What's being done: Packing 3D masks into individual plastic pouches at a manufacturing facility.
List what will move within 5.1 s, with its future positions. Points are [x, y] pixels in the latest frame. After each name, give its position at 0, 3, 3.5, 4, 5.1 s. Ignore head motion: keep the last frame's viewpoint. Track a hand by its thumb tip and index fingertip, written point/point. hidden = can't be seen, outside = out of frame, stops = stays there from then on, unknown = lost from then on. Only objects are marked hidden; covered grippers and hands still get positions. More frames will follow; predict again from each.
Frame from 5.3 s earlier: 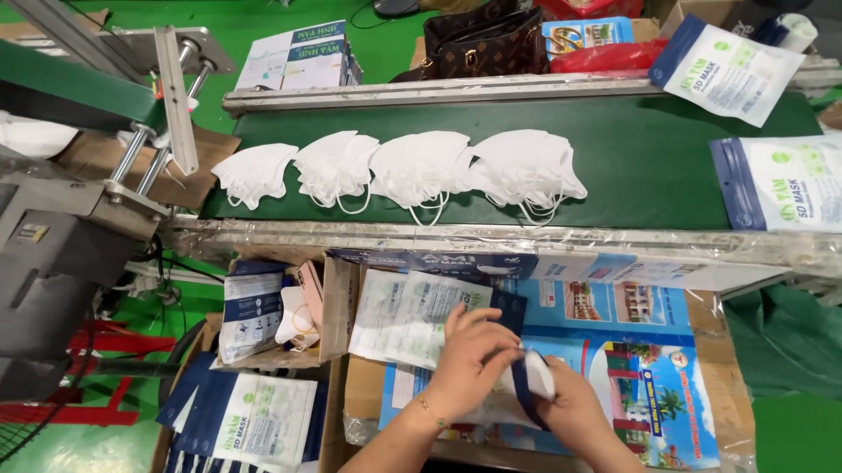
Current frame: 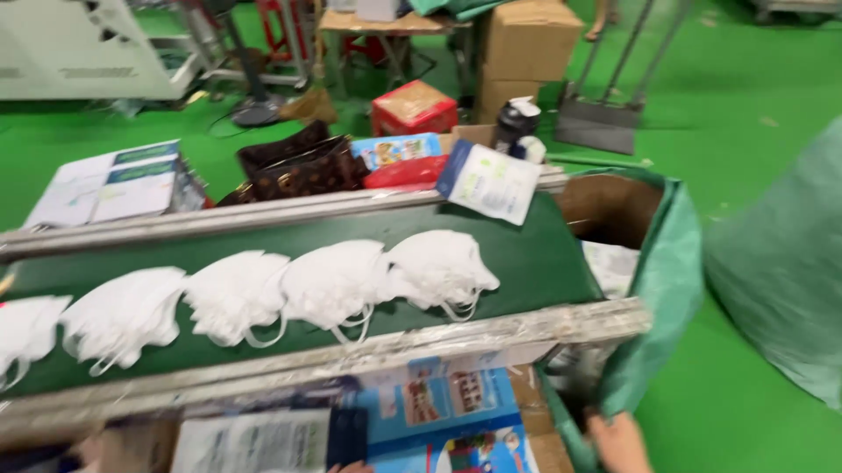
stack of white masks: [441, 269] [434, 261] [430, 439] [415, 471] outside
white and navy mask pouch: hidden hidden hidden outside [290, 466]
green woven sack: [654, 302] outside stops
right hand: [606, 417]/[617, 418] [637, 453]/[664, 442] [434, 466]/[436, 425] outside outside

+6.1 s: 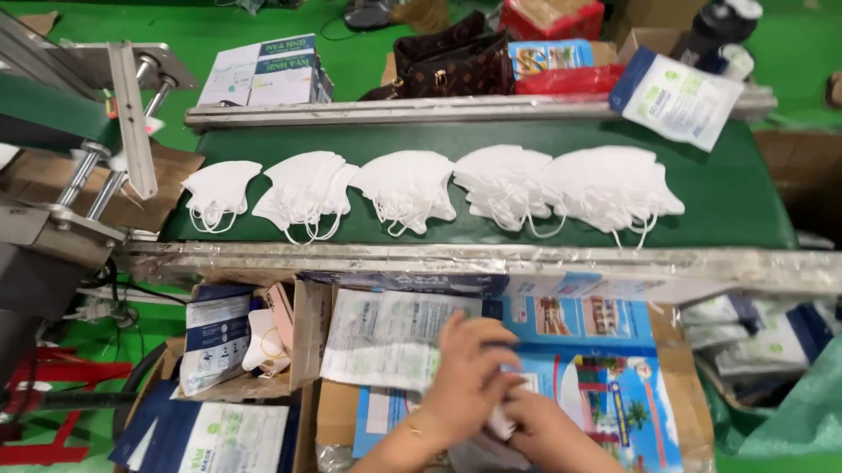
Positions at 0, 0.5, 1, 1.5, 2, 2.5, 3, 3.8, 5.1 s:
stack of white masks: [504, 414] [523, 398] hidden hidden hidden hidden hidden hidden hidden
stack of white masks: [612, 188] [612, 188] [612, 188] [612, 188] [638, 175] [618, 327] [553, 359] [552, 354] hidden
white and navy mask pouch: [476, 427] [494, 429] [506, 425] [585, 363] hidden hidden hidden hidden hidden
white and navy mask pouch: hidden hidden hidden hidden hidden hidden [439, 337] [437, 340] [508, 438]
left hand: [516, 386]/[511, 362] [498, 374]/[492, 371] [521, 389]/[510, 384] [553, 333]/[545, 307] [624, 201]/[634, 170] [525, 348]/[527, 299] [516, 396]/[530, 340] [492, 366]/[489, 356] [536, 401]/[532, 396]
right hand: [513, 442]/[501, 426] [526, 432]/[507, 413] [536, 399]/[532, 378] [635, 372]/[630, 362] [631, 383]/[620, 370] [588, 362]/[594, 341] [517, 390]/[531, 353] [564, 387]/[562, 350] [532, 438]/[529, 433]

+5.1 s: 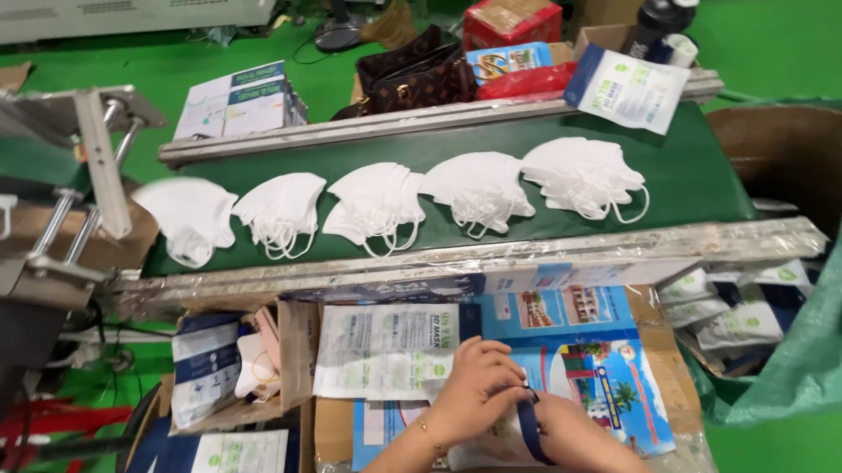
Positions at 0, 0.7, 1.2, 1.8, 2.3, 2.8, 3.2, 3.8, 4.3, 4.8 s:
stack of white masks: [581, 175] [581, 175] [590, 162] [590, 283] [529, 365] [573, 331] [504, 385] [519, 356] hidden hidden
white and navy mask pouch: [497, 427] [519, 409] [768, 246] hidden hidden hidden hidden hidden hidden hidden
white and navy mask pouch: hidden hidden hidden hidden [417, 347] [423, 334] [415, 336] [449, 342] [488, 403] [501, 399]
left hand: [518, 387]/[514, 383] [520, 385]/[518, 378] [599, 221]/[587, 177] [565, 306]/[569, 284] [506, 378]/[526, 326] [468, 352]/[465, 334] [465, 334]/[455, 336] [492, 357]/[485, 352] [503, 352]/[501, 347] [514, 367]/[505, 361]
right hand: [525, 424]/[522, 420] [528, 396]/[526, 384] [708, 340]/[694, 309] [623, 321]/[618, 292] [514, 380]/[515, 354] [575, 355]/[571, 337] [524, 386]/[519, 359] [512, 376]/[505, 362] [512, 400]/[504, 393] [524, 379]/[520, 368]

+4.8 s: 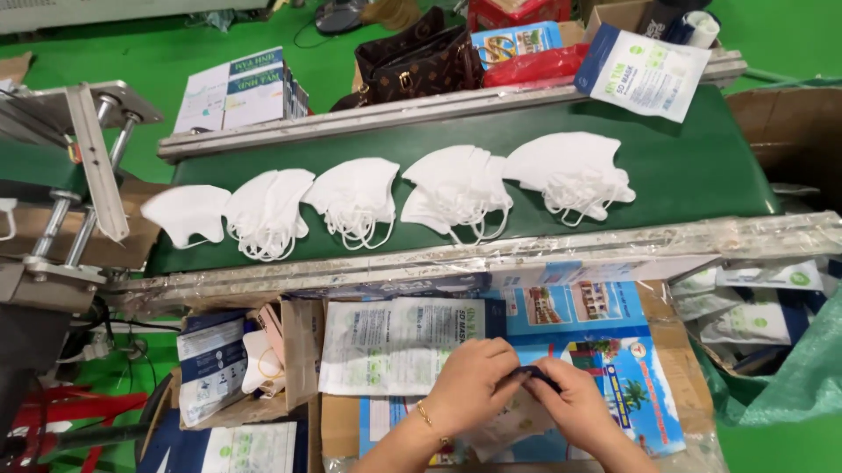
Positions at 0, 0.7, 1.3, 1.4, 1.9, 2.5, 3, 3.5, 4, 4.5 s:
stack of white masks: [570, 172] [578, 171] [565, 328] [552, 343] [520, 381] [537, 371] [536, 372] [578, 340] [517, 417] [502, 378]
left hand: [520, 381]/[511, 375] [616, 217]/[601, 162] [524, 345]/[513, 301] [513, 358]/[492, 294] [504, 385]/[505, 372] [512, 382]/[520, 358] [498, 372]/[513, 335] [493, 365]/[493, 354] [488, 357]/[480, 353] [492, 376]/[486, 358]
right hand: [530, 388]/[525, 377] [603, 360]/[588, 351] [579, 348]/[579, 322] [563, 367]/[566, 345] [609, 357]/[634, 337] [539, 395]/[537, 358] [554, 394]/[548, 371] [588, 367]/[584, 339] [533, 422]/[529, 403] [508, 381]/[513, 367]

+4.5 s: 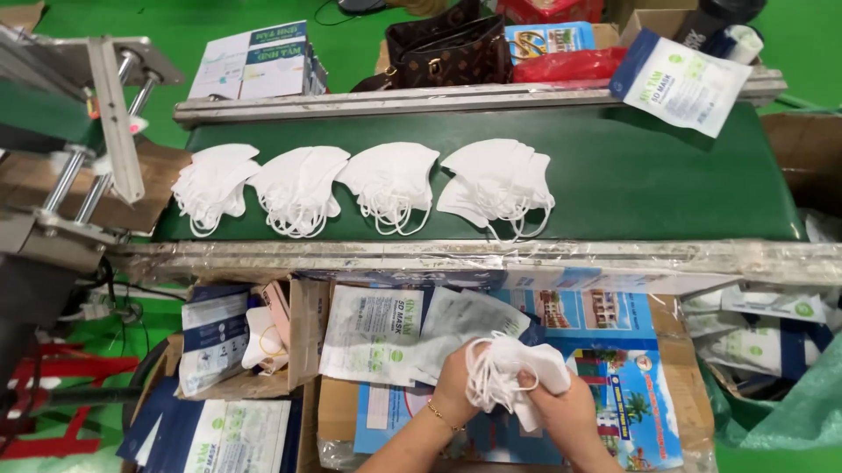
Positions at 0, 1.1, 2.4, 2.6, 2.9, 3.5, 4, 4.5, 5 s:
stack of white masks: [496, 181] [496, 181] [665, 217] [630, 323] [568, 377] [583, 384] [631, 358] [561, 397] [555, 367]
white and navy mask pouch: [467, 332] [511, 420] hidden hidden hidden hidden hidden hidden hidden
white and navy mask pouch: hidden [491, 336] [491, 336] [491, 336] [491, 336] [491, 336] [471, 343] [472, 333] [483, 355]
left hand: [509, 373]/[505, 354] [536, 371]/[529, 365] [609, 231]/[614, 220] [573, 342]/[577, 307] [530, 391]/[547, 312] [539, 386]/[557, 351] [512, 370]/[513, 344] [516, 348]/[504, 347] [528, 378]/[522, 373]
right hand: [522, 379]/[527, 365] [548, 390]/[550, 371] [686, 371]/[674, 341] [630, 350]/[633, 315] [560, 393]/[578, 348] [573, 396]/[563, 367] [630, 387]/[628, 357] [571, 406]/[572, 372] [546, 389]/[541, 384]

